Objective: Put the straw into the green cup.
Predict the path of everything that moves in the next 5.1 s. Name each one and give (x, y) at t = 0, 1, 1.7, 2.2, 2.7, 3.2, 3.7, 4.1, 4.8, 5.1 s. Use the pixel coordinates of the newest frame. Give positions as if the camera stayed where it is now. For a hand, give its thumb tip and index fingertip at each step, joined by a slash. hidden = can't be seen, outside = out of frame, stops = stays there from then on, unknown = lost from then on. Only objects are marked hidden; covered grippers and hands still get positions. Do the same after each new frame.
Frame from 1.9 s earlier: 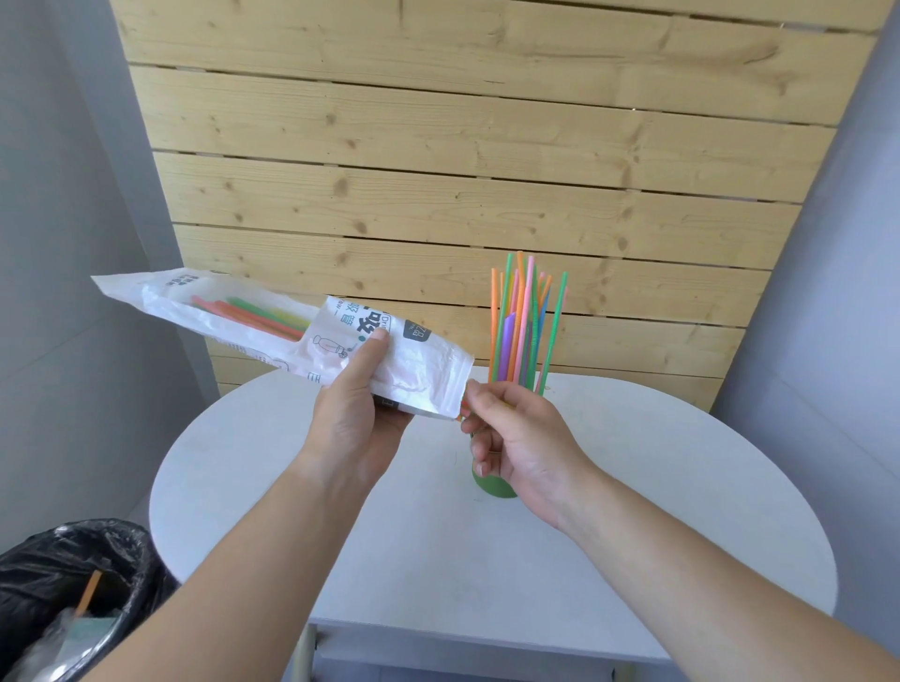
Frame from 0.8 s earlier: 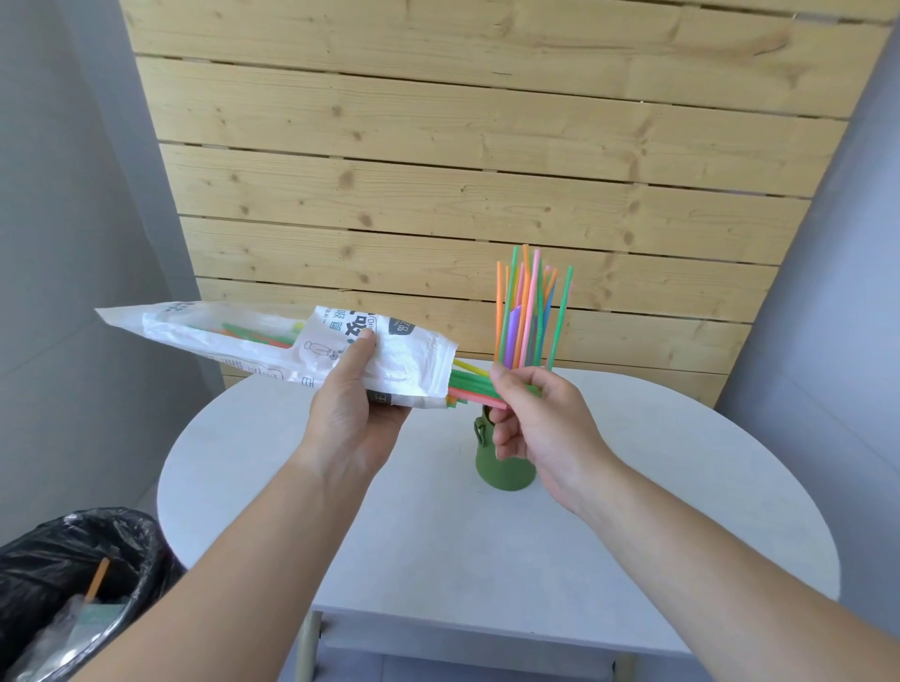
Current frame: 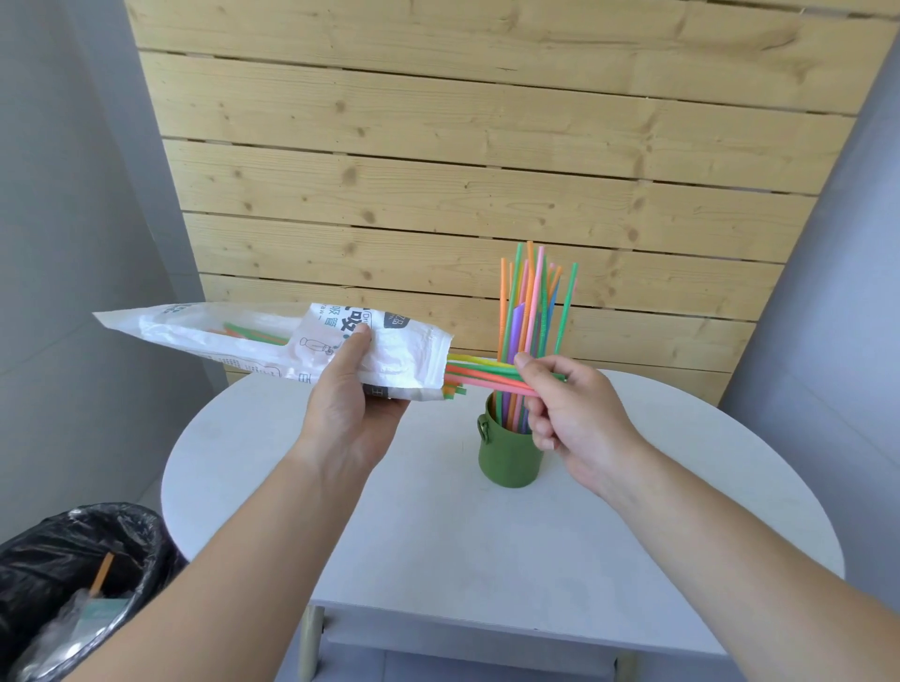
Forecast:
white plastic straw wrapper: (288, 345) (293, 353) (293, 354) (293, 356) (295, 356) (291, 355) (289, 353) (290, 352) (306, 325) (311, 314)
bunch of yellow, green and pink straws: (453, 370) (567, 339) (621, 353) (616, 348) (582, 344) (543, 341) (535, 339) (533, 339) (534, 327) (534, 327)
left hand: (377, 326)/(390, 322) (381, 333)/(396, 334) (382, 336)/(394, 336) (381, 336)/(393, 337) (382, 337)/(394, 338) (377, 337)/(391, 336) (376, 335)/(388, 331) (376, 334)/(390, 335) (396, 315)/(408, 308) (406, 317)/(414, 311)
right hand: (515, 356)/(517, 375) (653, 299)/(657, 321) (690, 288)/(702, 315) (663, 276)/(687, 298) (601, 280)/(624, 293) (538, 265)/(567, 279) (522, 265)/(548, 259) (520, 260)/(541, 229) (507, 355)/(483, 399) (479, 382)/(475, 405)

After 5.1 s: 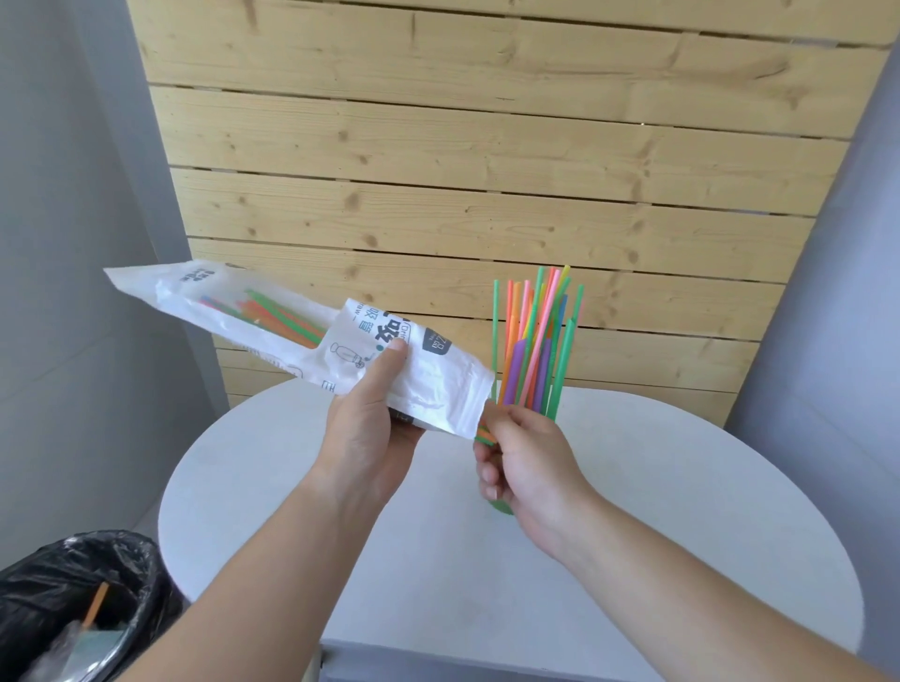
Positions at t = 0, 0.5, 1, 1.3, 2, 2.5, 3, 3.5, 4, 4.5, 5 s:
white plastic straw wrapper: (312, 342) (303, 362) (307, 373) (303, 375) (296, 375) (294, 379) (299, 382) (276, 383) (290, 384) (298, 383) (301, 384)
bunch of green and orange straws: (368, 370) (396, 388) (413, 393) (425, 396) (467, 382) (531, 374) (561, 370) (582, 362) (651, 407) (623, 387) (551, 369)
bunch of mostly yellow straws: hidden hidden hidden hidden hidden hidden hidden (419, 397) (429, 401) (440, 410) (442, 414)
left hand: (408, 344)/(416, 337) (392, 349)/(410, 345) (393, 359)/(407, 358) (389, 358)/(404, 357) (384, 358)/(400, 357) (379, 359)/(396, 358) (378, 363)/(391, 361) (360, 362)/(370, 358) (375, 366)/(383, 362) (383, 366)/(394, 366) (382, 367)/(397, 367)
right hand: (481, 409)/(477, 433) (514, 386)/(509, 423) (517, 378)/(519, 413) (519, 375)/(520, 416) (544, 373)/(548, 391) (610, 353)/(621, 370) (638, 343)/(640, 356) (672, 341)/(672, 352) (742, 363)/(742, 380) (666, 324)/(677, 340) (544, 306)/(569, 309)

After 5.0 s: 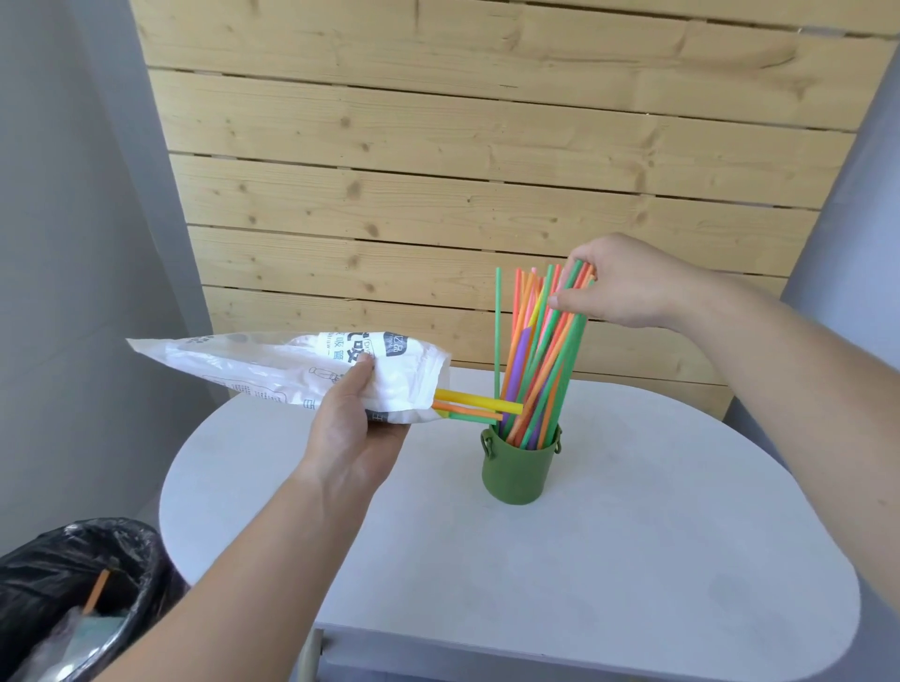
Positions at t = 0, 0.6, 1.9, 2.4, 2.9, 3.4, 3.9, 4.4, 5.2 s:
white plastic straw wrapper: (302, 371) (298, 368) (313, 340) (316, 347) (315, 348) (314, 350) (312, 349) (312, 350) (299, 358)
bunch of green and orange straws: (553, 359) (535, 359) (533, 350) stops
bunch of mostly yellow straws: (443, 402) (441, 399) (433, 392) (440, 393) (440, 393) (440, 399) (449, 398) (464, 404) (532, 379)
left hand: (384, 355)/(399, 355) (381, 352)/(395, 353) (400, 338)/(415, 336) (403, 344)/(418, 342) (402, 345)/(417, 343) (401, 349)/(411, 347) (400, 348)/(411, 347) (399, 351)/(408, 347) (389, 348)/(402, 345)
right hand: (546, 295)/(571, 299) (527, 289)/(543, 260) (499, 394)/(495, 422) (474, 416)/(497, 415) (486, 411)/(495, 410) (496, 405)/(502, 422) (519, 388)/(512, 410) (524, 386)/(521, 419) (600, 369)/(610, 383)

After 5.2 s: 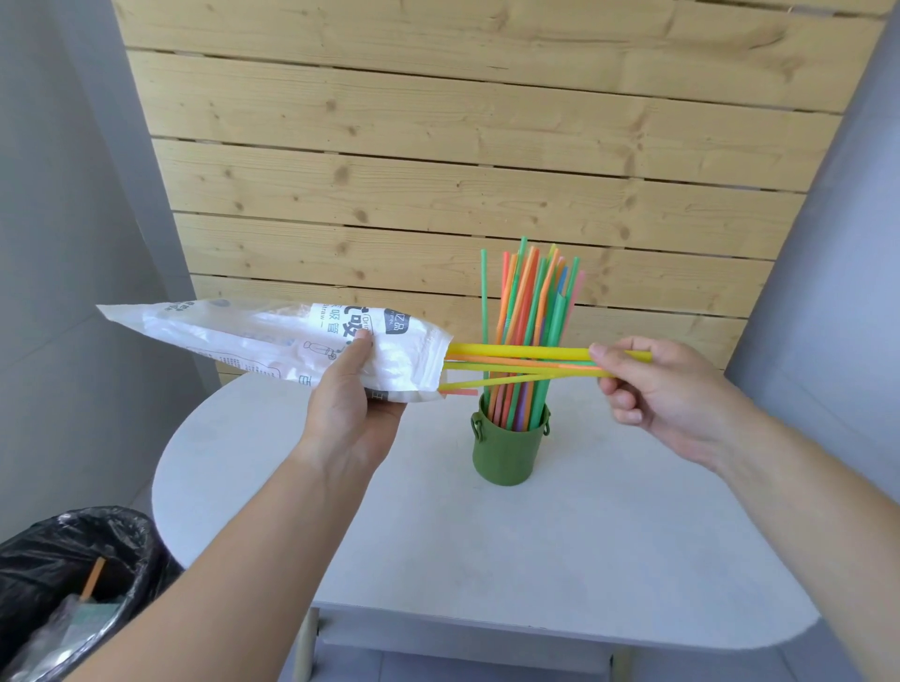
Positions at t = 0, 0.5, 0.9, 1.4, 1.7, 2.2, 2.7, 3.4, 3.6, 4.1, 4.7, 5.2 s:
white plastic straw wrapper: (288, 343) (288, 353) (291, 352) (289, 351) (292, 351) (286, 351) (284, 351) (289, 351) (288, 350) (285, 350) (281, 335) (331, 279)
bunch of mostly yellow straws: (520, 361) (607, 348) (631, 349) (634, 370) (640, 373) (578, 352) (535, 340) (538, 349) (541, 348) (525, 349) (532, 331) (532, 331)
left hand: (379, 333)/(392, 330) (380, 340)/(389, 338) (380, 339)/(389, 337) (382, 339)/(390, 338) (384, 340)/(393, 339) (377, 339)/(387, 338) (371, 336)/(383, 337) (377, 338)/(387, 338) (375, 337)/(387, 338) (372, 335)/(383, 334) (371, 322)/(385, 318) (437, 329)/(445, 315)
right hand: (587, 351)/(597, 364) (678, 327)/(681, 340) (702, 321)/(707, 329) (701, 336)/(710, 340) (690, 341)/(701, 341) (592, 313)/(615, 312) (531, 291)/(551, 281) (522, 288)/(541, 285) (521, 275)/(539, 251) (496, 269)/(530, 246) (562, 279)/(566, 332) (537, 366)/(474, 386)

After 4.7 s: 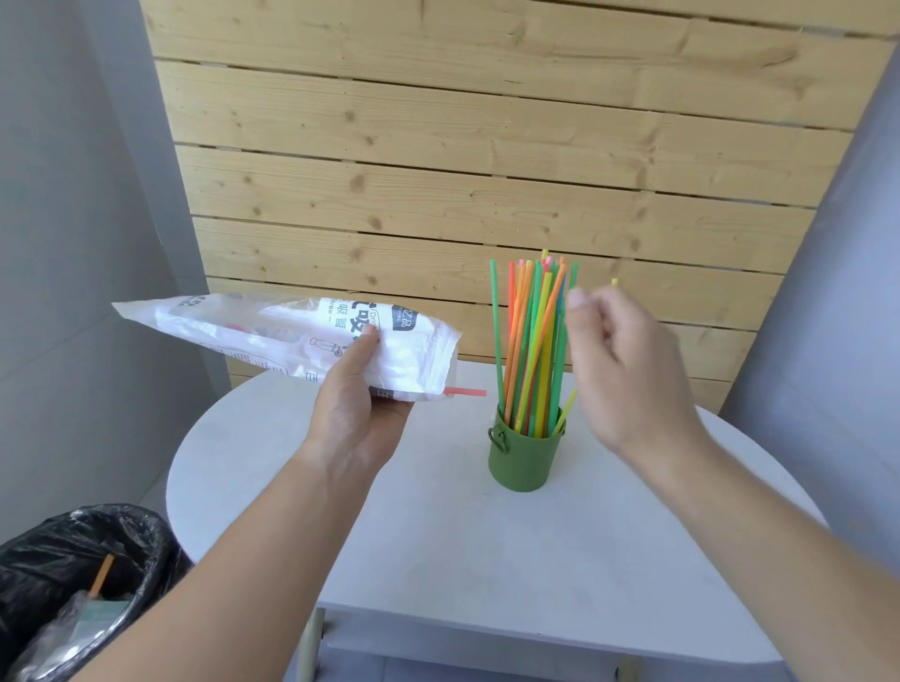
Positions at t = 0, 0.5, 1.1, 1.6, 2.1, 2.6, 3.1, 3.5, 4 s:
white plastic straw wrapper: (300, 339) (350, 285) (384, 259) (349, 267) (339, 293) (325, 293) (325, 294) (355, 294) (384, 257)
bunch of pink and blue straws: hidden (372, 311) (404, 317) (409, 349) (414, 361) (418, 366) (408, 362) (423, 367) (412, 328)
left hand: (387, 328)/(401, 324) (453, 336)/(459, 323) (480, 357)/(488, 336) (453, 335)/(453, 317) (436, 335)/(444, 321) (438, 340)/(443, 310) (435, 337)/(440, 304) (463, 356)/(468, 329) (479, 358)/(483, 329)
right hand: (578, 290)/(581, 341) (550, 375)/(487, 393) (505, 411)/(481, 418) (516, 401)/(475, 425) (490, 401)/(486, 400) (509, 381)/(502, 393) (505, 406)/(501, 409) (527, 393)/(499, 423) (524, 385)/(469, 408)

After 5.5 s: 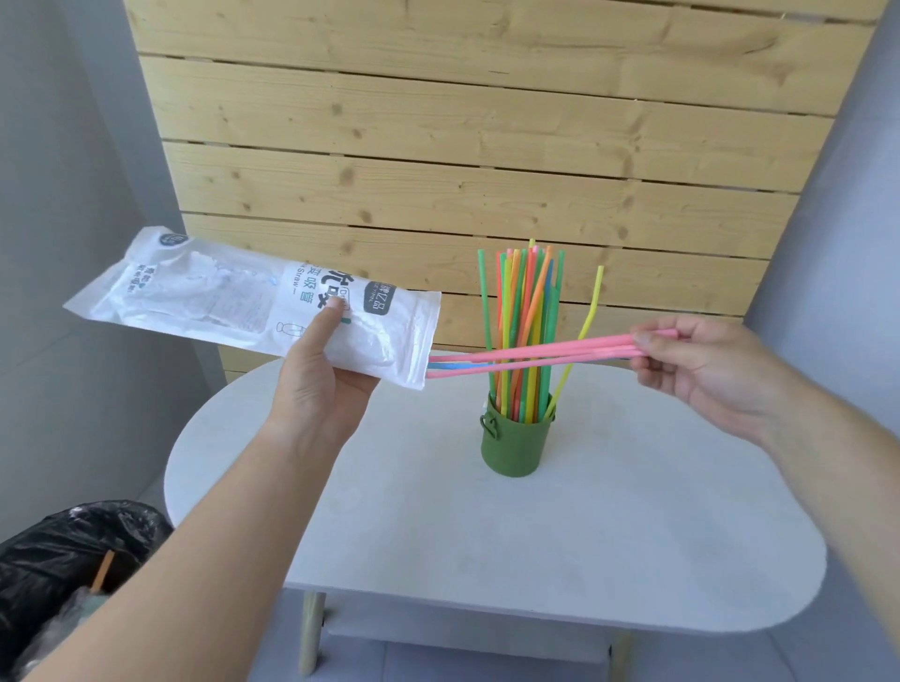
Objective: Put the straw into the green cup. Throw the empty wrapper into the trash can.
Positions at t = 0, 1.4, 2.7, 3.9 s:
white plastic straw wrapper: (267, 307) (289, 315) (285, 310) outside
bunch of pink and blue straws: (548, 353) (566, 341) (532, 338) (485, 362)
left hand: (349, 299)/(351, 299) (370, 310)/(371, 301) (365, 307)/(368, 298) outside/(42, 512)
right hand: (633, 340)/(628, 336) (578, 295)/(587, 282) (519, 264)/(527, 230) (118, 459)/(119, 484)

